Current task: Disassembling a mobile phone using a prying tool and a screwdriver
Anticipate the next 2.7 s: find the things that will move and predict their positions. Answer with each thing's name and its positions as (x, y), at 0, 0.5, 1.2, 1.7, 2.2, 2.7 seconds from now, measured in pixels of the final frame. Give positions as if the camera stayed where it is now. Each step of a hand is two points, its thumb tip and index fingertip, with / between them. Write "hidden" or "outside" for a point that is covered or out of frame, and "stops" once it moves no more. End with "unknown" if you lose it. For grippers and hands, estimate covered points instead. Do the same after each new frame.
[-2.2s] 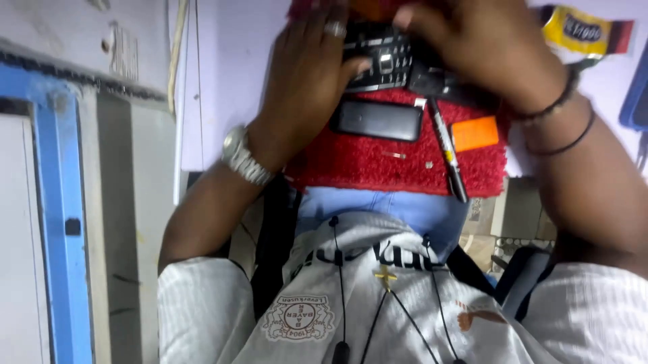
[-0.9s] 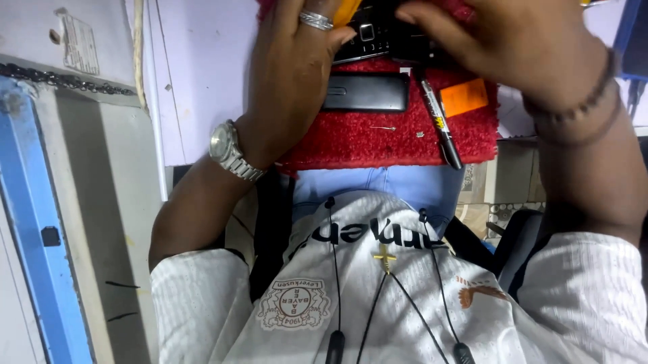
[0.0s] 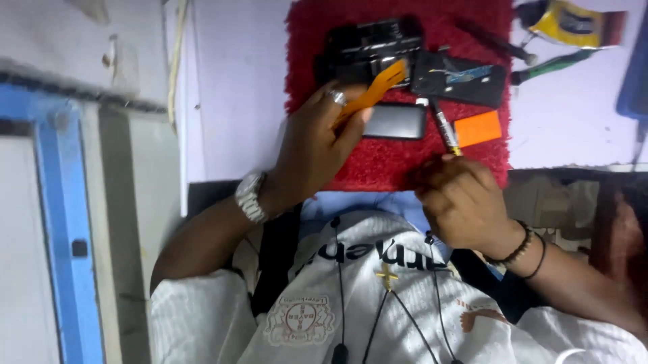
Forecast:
orange flex cable: (375, 91) (384, 112) (395, 136) (347, 155) (350, 152) (349, 150)
black and white marker pen: (447, 134) (477, 105) (469, 85) (460, 60) (442, 108) (442, 108)
orange phone battery: (478, 128) (519, 95) stops
small white SIM adapter: (422, 102) (422, 102) (422, 102) (422, 102) (422, 102) (376, 131)
left hand: (368, 116)/(366, 94) (382, 132)/(391, 108) (393, 160)/(385, 102) (350, 172)/(324, 133) (358, 172)/(325, 128) (355, 169)/(327, 125)
right hand: (425, 186)/(418, 184) (470, 144)/(470, 147) (452, 62)/(434, 48) (387, 84)/(368, 81) (371, 136)/(376, 125) (378, 127)/(397, 132)

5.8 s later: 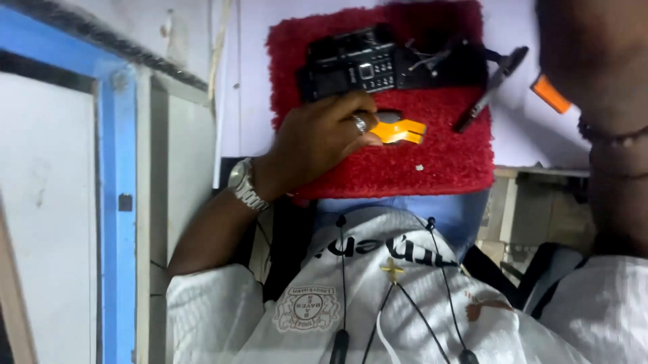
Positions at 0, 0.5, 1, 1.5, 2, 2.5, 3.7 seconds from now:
orange flex cable: (395, 130) (392, 133) (358, 116) (321, 99) (294, 108) stops
black phone with open battery bay: (386, 118) (386, 118) (386, 118) (350, 129) (389, 111) (375, 106) (380, 106)
left hand: (375, 137)/(370, 118) (376, 162)/(364, 114) (326, 124)/(311, 142) (292, 121)/(298, 128) (373, 130)/(340, 86) (386, 129)/(350, 57) (392, 135)/(363, 64)

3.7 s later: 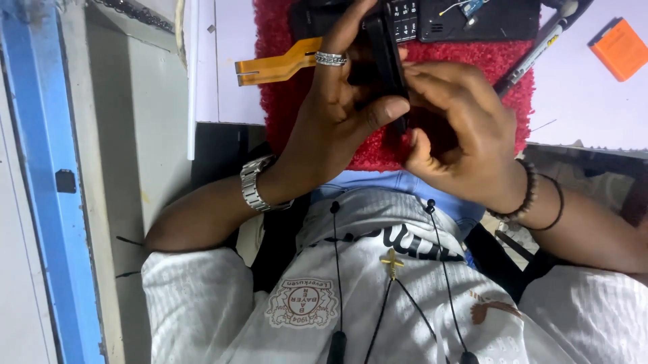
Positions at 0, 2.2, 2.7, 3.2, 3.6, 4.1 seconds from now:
black phone with open battery bay: (388, 67) (385, 80) (384, 82) (383, 79) (383, 79) (388, 81)
black precision screwdriver: outside outside (508, 52) (480, 114) (488, 110) (487, 111)
left hand: (404, 107)/(371, 6) (396, 93)/(393, 47) (389, 97)/(393, 47) (394, 104)/(387, 45) (394, 101)/(390, 48) (392, 113)/(384, 34)
right hand: (406, 131)/(413, 81) outside/(613, 18) (638, 13)/(614, 26) (484, 123)/(529, 108) (503, 124)/(547, 106) (494, 136)/(523, 100)

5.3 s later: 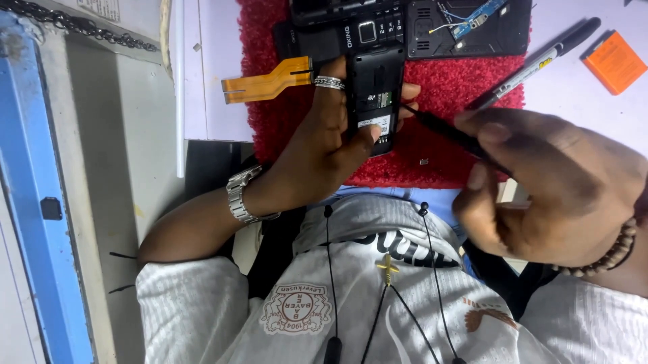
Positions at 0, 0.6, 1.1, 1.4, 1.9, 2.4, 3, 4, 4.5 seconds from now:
black phone with open battery bay: (376, 101) (375, 101) (378, 102) (381, 100) (379, 96) (378, 97) (374, 101) (383, 96) (383, 90)
black precision screwdriver: (466, 140) (488, 141) (443, 152) (448, 151) (398, 152) (424, 172) (425, 161) (416, 145) (412, 138)
left hand: (384, 127)/(379, 63) (383, 127)/(377, 59) (381, 128)/(375, 56) (380, 128)/(380, 58) (385, 125)/(375, 47) (388, 128)/(376, 48) (378, 135)/(374, 52) (381, 127)/(376, 49) (393, 131)/(375, 40)
right hand: (481, 154)/(481, 121) (497, 156)/(521, 120) (453, 172)/(469, 148) (456, 164)/(473, 134) (421, 178)/(418, 172) (425, 173)/(461, 197) (424, 189)/(454, 155) (527, 158)/(487, 109) (369, 134)/(379, 121)

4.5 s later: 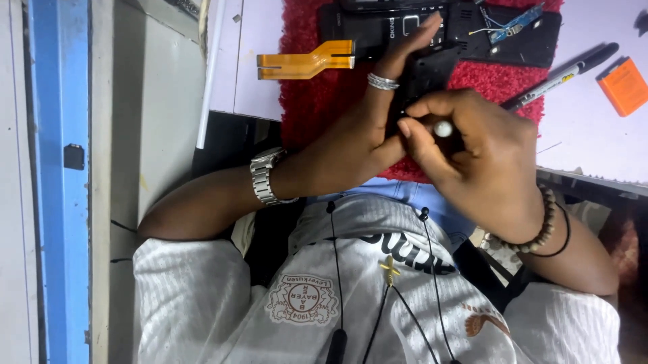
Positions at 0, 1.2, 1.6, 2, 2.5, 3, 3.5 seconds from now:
black phone with open battery bay: (425, 81) (416, 87) (407, 90) (406, 87) (405, 86) (406, 86) (422, 72)
black precision screwdriver: (443, 131) (535, 94) (573, 65) (555, 54) (547, 54) (549, 69) (606, 77)
left hand: (427, 122)/(426, 31) (421, 118)/(417, 50) (426, 120)/(419, 68) (424, 115)/(412, 65) (423, 115)/(411, 59) (421, 117)/(409, 57) (392, 73)/(423, 20)
right hand: (403, 123)/(414, 111) (504, 108)/(507, 94) (627, 60)/(556, 51) (601, 36)/outside (584, 33)/outside (573, 56)/(639, 10) (589, 98)/(623, 51)

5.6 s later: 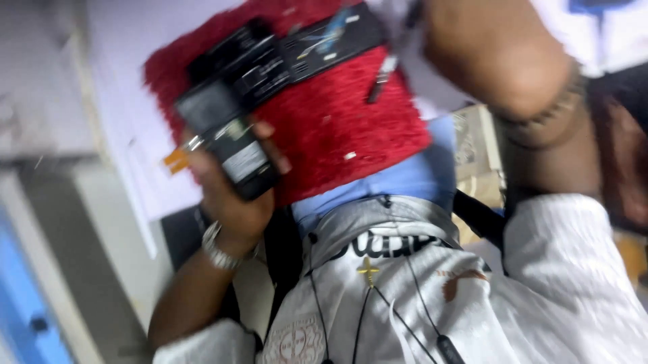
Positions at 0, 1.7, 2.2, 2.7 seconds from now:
black phone with open battery bay: (228, 140) (192, 118) (171, 136) (176, 137)
black phone back cover: (332, 41) hidden (358, 107) (374, 101)
small blue circuit board with wires: (332, 33) hidden hidden (378, 96)
black keypad phone: (255, 80) (255, 80) (255, 80) (272, 76)
glossy black phone body: (233, 53) (233, 53) (233, 53) (253, 63)
left hand: (200, 158)/(237, 119) (160, 127)/(192, 101) (136, 153)/(170, 118) (142, 150)/(177, 116)

